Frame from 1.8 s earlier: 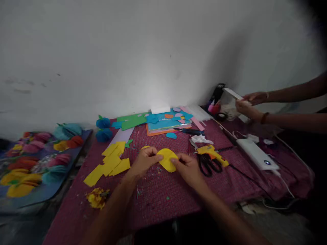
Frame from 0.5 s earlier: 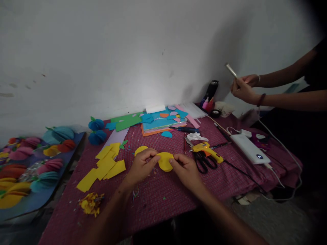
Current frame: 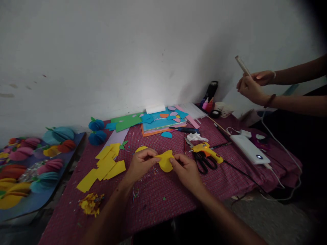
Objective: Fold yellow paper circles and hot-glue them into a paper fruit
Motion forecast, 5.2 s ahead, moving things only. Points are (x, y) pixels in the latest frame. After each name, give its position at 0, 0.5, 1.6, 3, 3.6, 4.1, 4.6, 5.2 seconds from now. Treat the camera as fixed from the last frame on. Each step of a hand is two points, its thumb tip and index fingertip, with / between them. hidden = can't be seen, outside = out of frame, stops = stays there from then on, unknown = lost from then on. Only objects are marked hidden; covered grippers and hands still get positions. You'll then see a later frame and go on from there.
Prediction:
folded yellow paper fruit piece: (166, 161) (167, 161) (165, 160) (149, 147) (152, 148) (155, 149) (155, 148) (153, 152)
left hand: (159, 158)/(157, 159) (160, 160)/(158, 160) (161, 162)/(159, 163) (149, 149)/(149, 147) (152, 151)/(151, 151) (157, 156)/(155, 150) (151, 148)/(147, 146) (150, 149)/(146, 148)
right hand: (171, 159)/(170, 163) (173, 159)/(170, 161) (167, 159)/(168, 163) (153, 150)/(154, 153) (160, 149)/(159, 153) (159, 151)/(160, 153) (159, 151)/(160, 154) (157, 154)/(156, 156)

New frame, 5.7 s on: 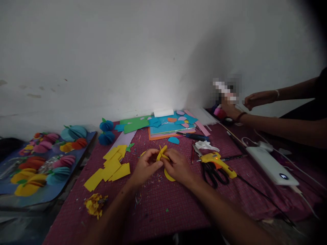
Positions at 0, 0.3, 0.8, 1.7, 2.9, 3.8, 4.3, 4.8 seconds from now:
left hand: (161, 160)/(160, 154) (156, 154)/(157, 156) (158, 155)/(158, 155) (157, 157)/(158, 158) (153, 151)/(159, 152) (161, 160)/(159, 160) (163, 161)/(164, 160) (160, 159)/(161, 159)
right hand: (164, 159)/(164, 162) (165, 159)/(165, 158) (164, 156)/(164, 159) (160, 163)/(161, 154) (165, 155)/(167, 154) (170, 150)/(165, 153) (162, 159)/(164, 155) (164, 156)/(165, 156)

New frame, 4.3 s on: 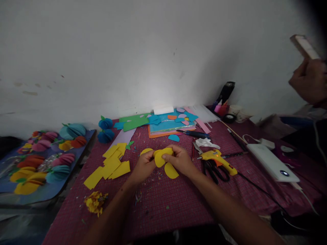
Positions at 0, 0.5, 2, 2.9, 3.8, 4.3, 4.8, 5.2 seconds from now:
folded yellow paper fruit piece: (162, 156) (163, 155) (162, 155) (159, 156) (153, 147) (148, 149) (155, 158) (155, 159)
left hand: (163, 159)/(164, 158) (160, 157)/(161, 157) (161, 157)/(162, 157) (161, 156)/(159, 152) (151, 148)/(150, 149) (146, 147)/(147, 145) (152, 155)/(155, 151) (150, 155)/(154, 150)
right hand: (163, 157)/(164, 153) (164, 154)/(165, 153) (163, 156)/(164, 154) (161, 157)/(164, 161) (166, 148)/(166, 152) (165, 152)/(164, 156) (163, 157)/(162, 161) (165, 155)/(162, 157)

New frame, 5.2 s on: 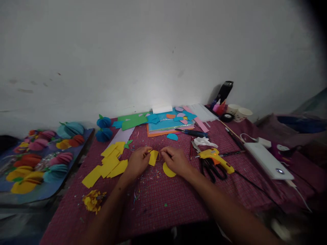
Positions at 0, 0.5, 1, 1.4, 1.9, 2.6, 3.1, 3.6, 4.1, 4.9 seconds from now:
folded yellow paper fruit piece: (153, 158) (145, 152) (151, 160) (151, 160) (151, 158) (152, 158) (155, 154) (157, 154) (158, 156) (155, 157)
left hand: (148, 154)/(152, 149) (140, 148)/(143, 145) (144, 153)/(148, 148) (147, 154)/(148, 148) (152, 159)/(150, 152) (149, 157)/(148, 159) (155, 153)/(151, 155) (156, 154)/(154, 151) (158, 156)/(154, 158) (156, 153)/(155, 155)

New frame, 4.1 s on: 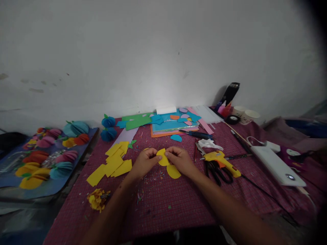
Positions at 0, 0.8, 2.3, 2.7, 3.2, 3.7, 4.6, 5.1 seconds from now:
folded yellow paper fruit piece: (163, 157) (159, 157) (162, 164) (162, 163) (161, 161) (160, 161) stops
right hand: (165, 153)/(167, 157) (164, 158)/(165, 162) stops

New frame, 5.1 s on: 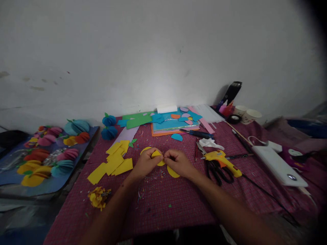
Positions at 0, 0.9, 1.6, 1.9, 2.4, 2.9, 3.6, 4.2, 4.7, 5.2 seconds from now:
folded yellow paper fruit piece: (159, 158) (162, 159) (161, 158) (161, 159) (162, 159) (162, 159) (162, 159) (160, 156) (155, 151) (158, 154)
left hand: (162, 157)/(161, 158) (166, 159)/(162, 158) (165, 158)/(162, 157) (165, 160)/(163, 157) (166, 161)/(163, 159) (166, 160)/(163, 159) (166, 160)/(163, 159) (164, 157)/(161, 155) (158, 150)/(156, 150) (161, 152)/(159, 152)
right hand: (165, 159)/(166, 163) (166, 157)/(168, 160) (166, 157)/(166, 158) (168, 160)/(168, 161) (169, 161)/(170, 161) (168, 160)/(170, 161) (169, 159)/(170, 161) (175, 154)/(175, 158) (166, 166)/(171, 173) (165, 158)/(162, 151)

